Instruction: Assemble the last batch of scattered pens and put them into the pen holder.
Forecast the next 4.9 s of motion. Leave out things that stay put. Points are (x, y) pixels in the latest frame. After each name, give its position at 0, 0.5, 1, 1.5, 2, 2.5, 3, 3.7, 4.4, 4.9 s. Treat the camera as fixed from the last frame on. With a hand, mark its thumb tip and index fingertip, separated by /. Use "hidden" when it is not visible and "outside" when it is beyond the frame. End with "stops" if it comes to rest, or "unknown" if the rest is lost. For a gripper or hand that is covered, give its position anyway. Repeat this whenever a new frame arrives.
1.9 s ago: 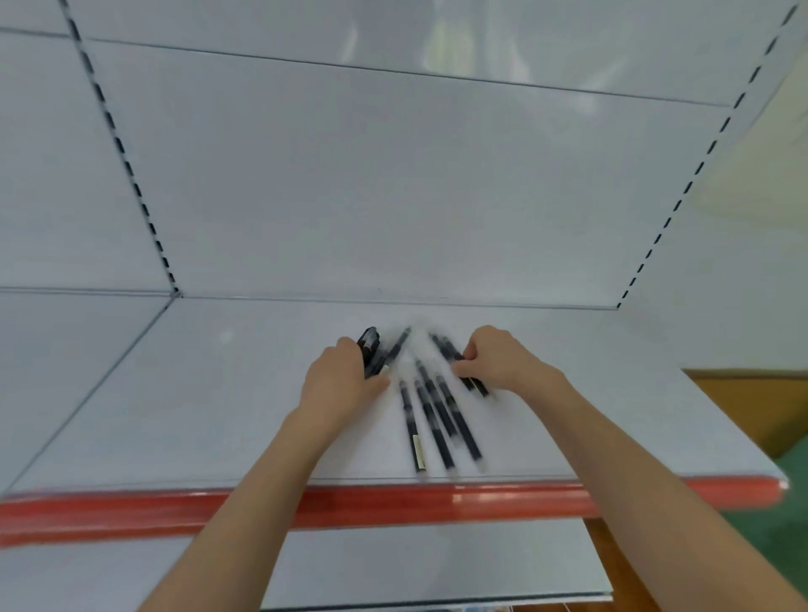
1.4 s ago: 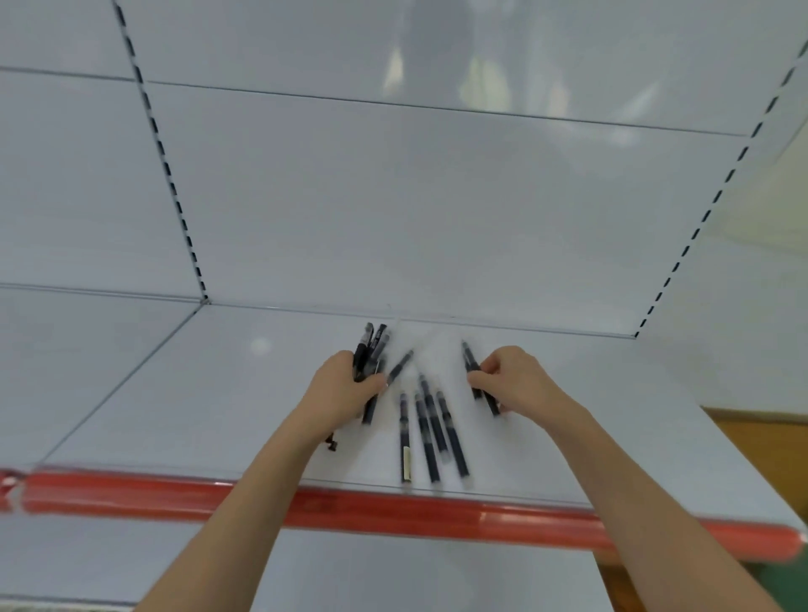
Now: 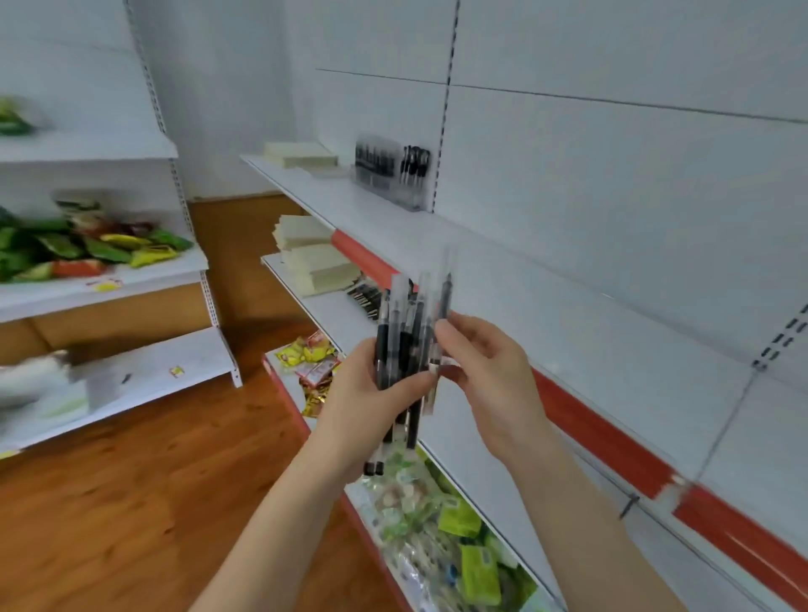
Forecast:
bunch of mixed black pens: (398, 372) (238, 282) (249, 198) (269, 164) (292, 165) (318, 158) (339, 159) stops
clear-capped black pen: (439, 331) (300, 242) (348, 177) (374, 146) (376, 152) (374, 159) hidden hidden hidden hidden
clear-capped black pen: hidden hidden hidden hidden hidden hidden (372, 145) (393, 165) hidden hidden
clear-capped black pen: hidden hidden hidden hidden hidden hidden hidden hidden (382, 142) (389, 163)
left hand: (436, 367)/(423, 337) (261, 268)/(259, 263) (259, 187)/(264, 186) (278, 157)/(282, 155) (300, 161)/(302, 161) (325, 153)/(328, 153) (347, 156)/(349, 157) (346, 150)/(349, 151) (351, 148)/(346, 157) (350, 158)/(351, 156)
right hand: (434, 324)/(428, 317) (302, 223)/(307, 210) (355, 161)/(355, 164) (386, 136)/(389, 134) (386, 140)/(389, 140) (379, 143)/(387, 145) (386, 120)/(385, 119) (398, 151)/(405, 154) (394, 118)/(394, 118) (394, 150)/(398, 151)

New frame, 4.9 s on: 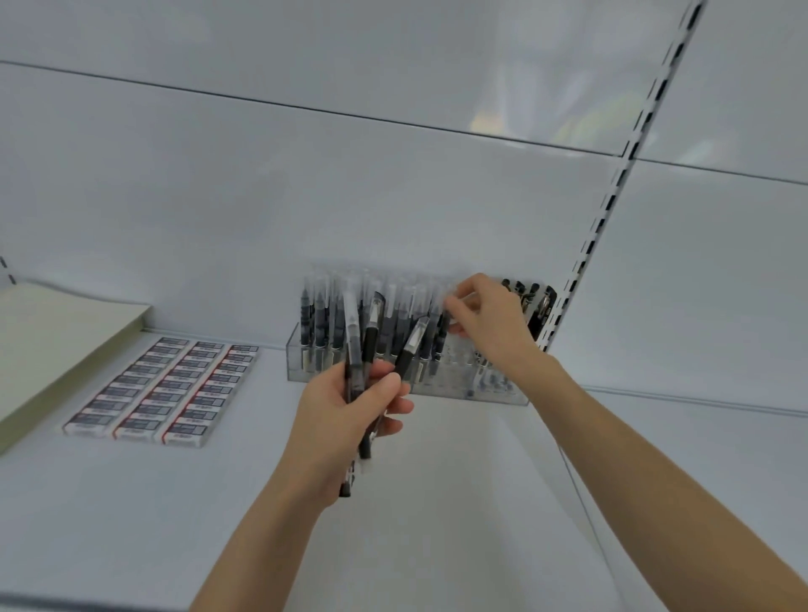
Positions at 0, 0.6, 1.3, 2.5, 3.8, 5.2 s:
bunch of mixed black pens: (361, 385) (410, 379) (412, 390) (369, 402) hidden hidden
black-capped gel pen: hidden (546, 319) (509, 340) hidden hidden hidden
black-capped gel pen: hidden hidden hidden hidden (430, 393) (533, 343)
left hand: (396, 375)/(396, 368) (451, 370)/(439, 370) (431, 379)/(440, 380) (390, 383)/(394, 380) (434, 383)/(452, 382) (436, 474)/(422, 433)
right hand: (445, 296)/(449, 294) (587, 275)/(581, 294) (509, 312)/(514, 331) (443, 307)/(445, 308) (533, 326)/(534, 331) (533, 341)/(545, 334)

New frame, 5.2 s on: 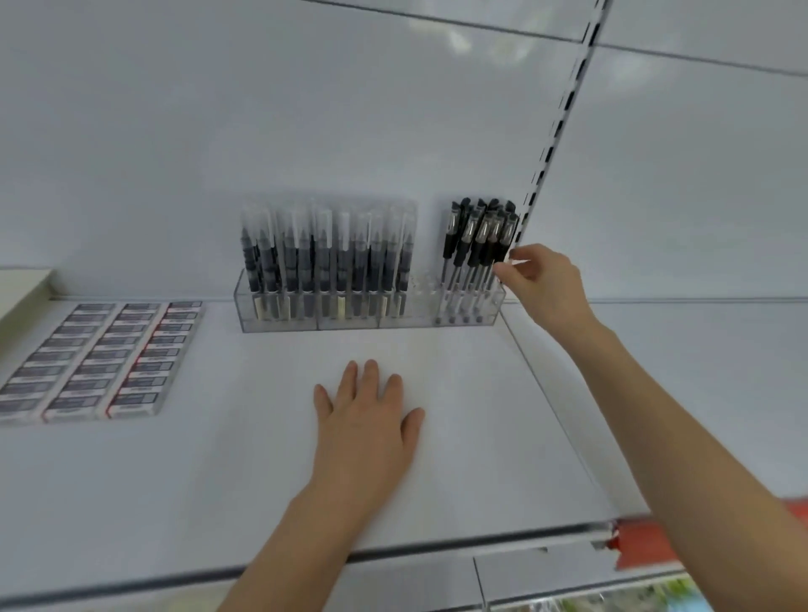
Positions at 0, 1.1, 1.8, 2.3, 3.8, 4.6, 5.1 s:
left hand: (414, 401)/(394, 365) outside outside outside outside outside outside
right hand: (496, 260)/(507, 251) outside outside outside outside outside outside

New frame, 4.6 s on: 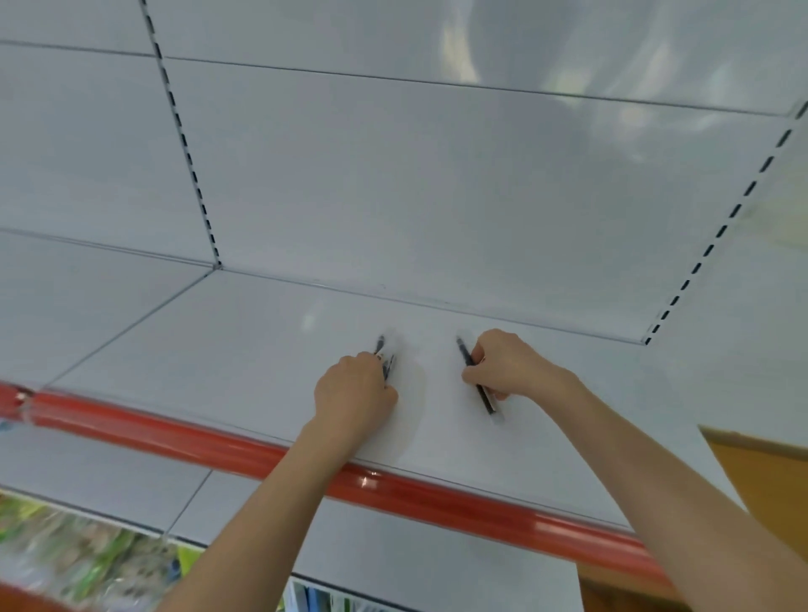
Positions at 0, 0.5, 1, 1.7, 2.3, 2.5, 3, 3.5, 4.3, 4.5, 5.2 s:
bunch of clear-capped black pens: (381, 375) (327, 376) outside outside outside outside outside outside outside outside outside
clear-capped black pen: (476, 375) (459, 336) outside outside outside outside outside outside outside outside outside
left hand: (381, 376)/(368, 373) (355, 357)/(343, 374) outside outside outside outside outside outside outside outside outside
right hand: (469, 373)/(475, 376) (452, 326)/(446, 318) outside outside outside outside outside outside outside outside outside

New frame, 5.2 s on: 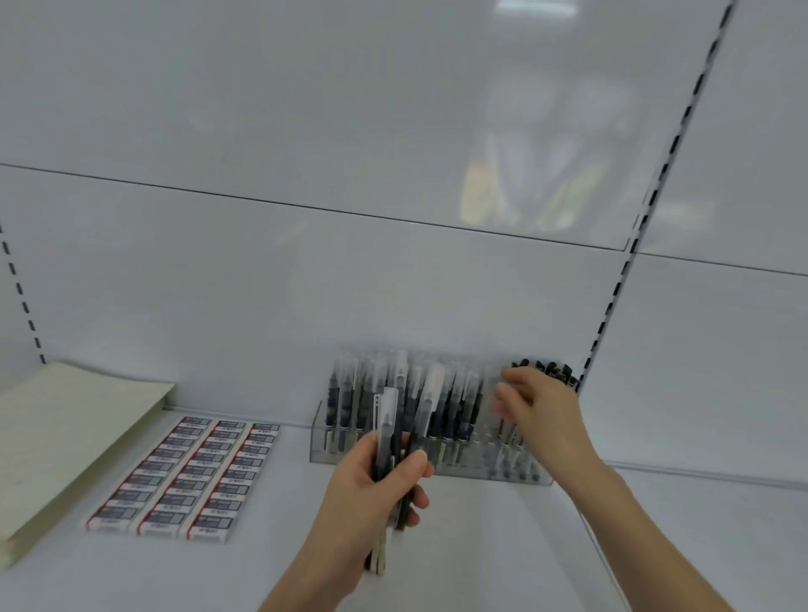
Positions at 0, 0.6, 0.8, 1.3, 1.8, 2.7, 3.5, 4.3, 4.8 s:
bunch of clear-capped black pens: (394, 461) (396, 457) (393, 456) (398, 459) (399, 465) (421, 483) (402, 480) (437, 497) hidden
clear-capped black pen: hidden (504, 377) (490, 385) (481, 409) hidden hidden hidden hidden hidden
clear-capped black pen: hidden hidden hidden hidden hidden (482, 435) (512, 384) hidden hidden
clear-capped black pen: hidden hidden hidden hidden hidden hidden hidden (473, 474) (514, 393)
left hand: (424, 454)/(419, 452) (420, 452)/(423, 448) (419, 453)/(420, 443) (429, 456)/(429, 448) (429, 456)/(421, 452) (454, 470)/(459, 467) (431, 466)/(430, 473) (467, 464)/(477, 464) (422, 441)/(444, 450)
right hand: (498, 385)/(492, 381) (526, 338)/(523, 349) (505, 343)/(500, 356) (496, 374)/(495, 383) (538, 345)/(536, 347) (506, 384)/(502, 387) (513, 343)/(513, 328) (494, 408)/(491, 410) (534, 341)/(530, 333)

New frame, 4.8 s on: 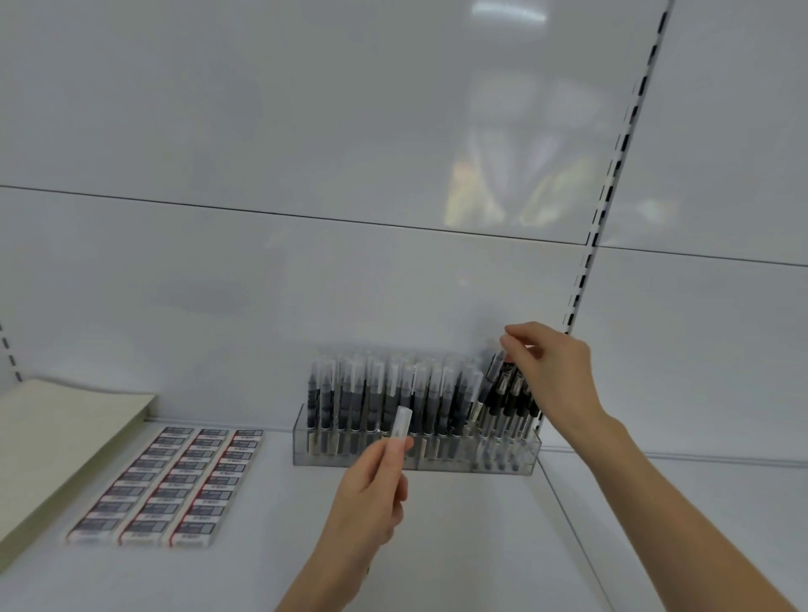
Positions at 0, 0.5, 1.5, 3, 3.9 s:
clear-capped black pen: (390, 467) (392, 468) (394, 468) (440, 459) (486, 389)
left hand: (399, 436)/(421, 443) (400, 437)/(422, 443) (402, 443)/(421, 448) (439, 476)/(443, 473) (393, 538)/(384, 492)
right hand: (505, 334)/(501, 327) (505, 335)/(499, 328) (507, 330)/(500, 325) (480, 401)/(477, 400) (502, 341)/(496, 338)

